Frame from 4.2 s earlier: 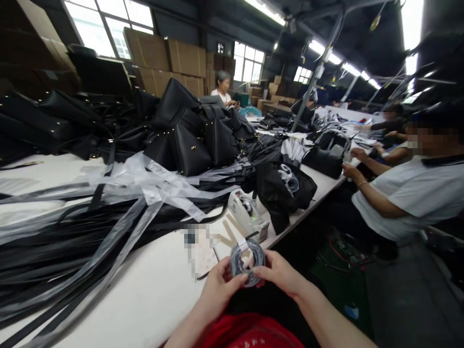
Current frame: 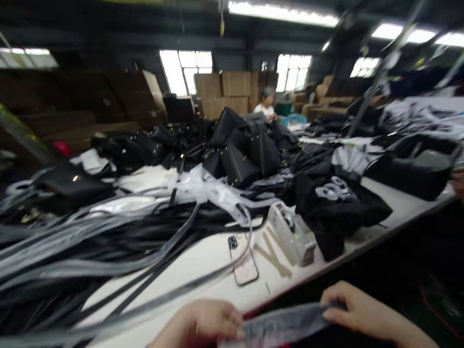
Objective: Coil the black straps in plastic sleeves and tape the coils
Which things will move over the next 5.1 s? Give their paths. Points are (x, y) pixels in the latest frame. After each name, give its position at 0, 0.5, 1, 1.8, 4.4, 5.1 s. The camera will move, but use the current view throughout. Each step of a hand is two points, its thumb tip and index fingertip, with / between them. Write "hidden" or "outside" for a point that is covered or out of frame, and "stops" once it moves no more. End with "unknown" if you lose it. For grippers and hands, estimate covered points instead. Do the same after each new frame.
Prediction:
black strap in plastic sleeve: (283, 324) (284, 323) (285, 322) (266, 270) hidden hidden
right hand: (321, 314)/(323, 317) outside/(446, 187) (295, 329)/(290, 326) (277, 315)/(271, 326) unknown

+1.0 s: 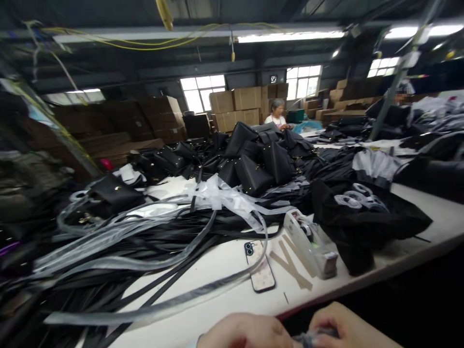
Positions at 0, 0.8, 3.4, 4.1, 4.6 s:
black strap in plastic sleeve: (306, 339) (283, 279) hidden hidden (324, 286)
left hand: outside (249, 233)/(254, 228) unknown
right hand: outside/(313, 346) (297, 328)/(291, 342) unknown

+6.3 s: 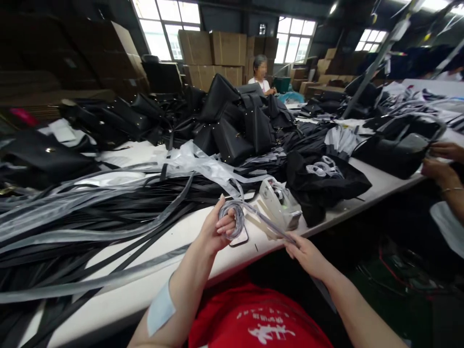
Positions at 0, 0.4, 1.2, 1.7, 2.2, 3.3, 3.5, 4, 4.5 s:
black strap in plastic sleeve: (236, 215) (242, 213) (265, 239) (271, 246) (268, 251) (264, 292) stops
left hand: (223, 198)/(231, 213) (251, 215)/(248, 220) (256, 218)/(264, 236) (265, 229)/(267, 241) (257, 236)/(263, 245) (264, 264)/(268, 273) (264, 263)/(268, 272) (264, 264)/(269, 272) (261, 261)/(269, 270)
right hand: (283, 242)/(277, 239) (275, 259)/(268, 267) (273, 242)/(264, 252) (273, 247)/(271, 249) (275, 253)/(271, 256) (264, 240)/(263, 239) (264, 230)/(265, 227) (267, 223)/(270, 227) (279, 233)/(277, 233)

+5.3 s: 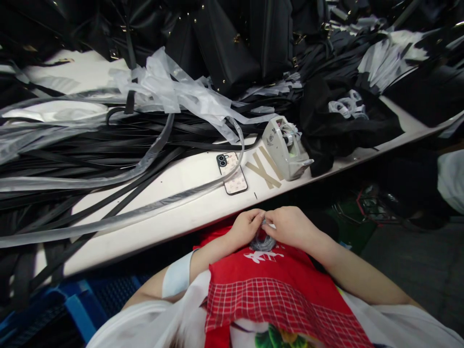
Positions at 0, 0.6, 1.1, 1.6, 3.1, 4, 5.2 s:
black strap in plastic sleeve: (262, 240) (268, 238) (268, 236) (271, 237) (273, 237) (269, 220) (270, 202)
paper strip: (267, 223) (274, 219) (272, 216) (276, 221) (275, 227) (274, 218) (277, 201)
left hand: (265, 214)/(271, 221) (274, 221)/(272, 230) (270, 218)/(268, 225) (276, 219)/(273, 229) (281, 233)/(279, 229) (276, 214)/(272, 211) (275, 198)/(276, 194)
right hand: (267, 223)/(271, 226) (271, 204)/(274, 221) (274, 212)/(271, 214) (278, 212)/(275, 217) (280, 222)/(277, 225) (313, 154)/(304, 158) (285, 203)/(282, 208)

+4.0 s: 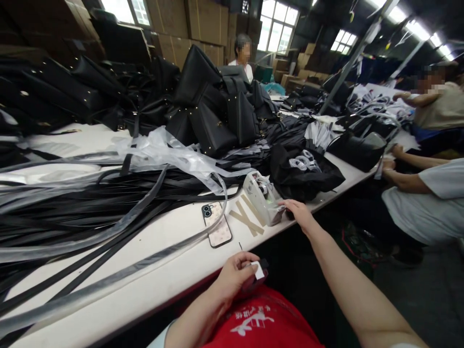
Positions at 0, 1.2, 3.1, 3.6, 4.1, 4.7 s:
black strap in plastic sleeve: (255, 274) (253, 251) hidden hidden hidden hidden
black strap in plastic sleeve: (160, 256) (160, 256) (160, 256) (160, 256) (160, 256) (262, 273)
paper strip: (258, 271) (258, 250) hidden hidden hidden hidden
left hand: (260, 265)/(258, 262) (257, 247)/(259, 242) unknown
right hand: (284, 201)/(279, 204) (266, 252)/(265, 257) (322, 164)/(320, 164) unknown

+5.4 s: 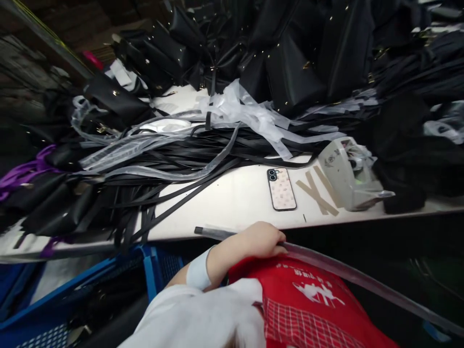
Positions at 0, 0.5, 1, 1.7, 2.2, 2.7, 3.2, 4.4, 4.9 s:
black strap in plastic sleeve: (319, 261) (426, 270) (379, 278) (352, 260) (357, 218) (416, 248) (393, 262) (364, 238) (355, 228)
left hand: (289, 254)/(280, 250) (311, 264)/(297, 270) (354, 281)/(335, 286) (305, 253)/(289, 257) (308, 200)/(307, 214) (337, 223)/(331, 226) (359, 255)/(344, 267) (351, 207)/(356, 214) unknown

